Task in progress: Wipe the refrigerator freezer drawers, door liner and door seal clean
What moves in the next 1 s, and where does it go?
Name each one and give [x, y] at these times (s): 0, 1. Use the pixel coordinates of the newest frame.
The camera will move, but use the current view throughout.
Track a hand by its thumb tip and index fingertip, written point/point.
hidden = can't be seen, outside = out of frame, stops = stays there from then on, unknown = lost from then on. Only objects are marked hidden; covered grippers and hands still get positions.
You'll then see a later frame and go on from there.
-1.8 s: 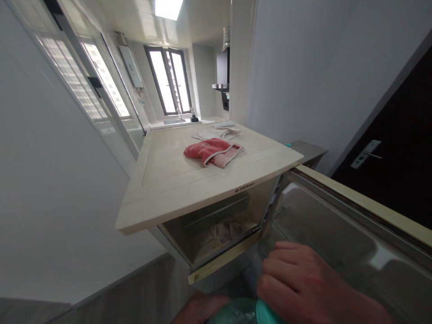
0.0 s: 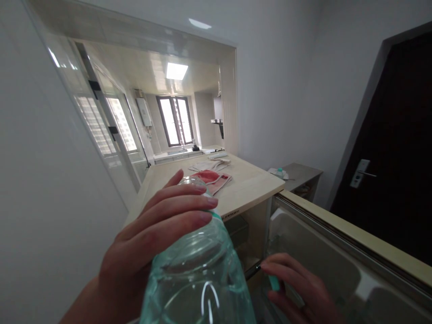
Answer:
teal bottle cap: [274, 282] [274, 292]
left hand: [190, 248]/[206, 218] [233, 251]/[231, 199]
right hand: [273, 292]/[264, 271] [271, 301]/[262, 281]

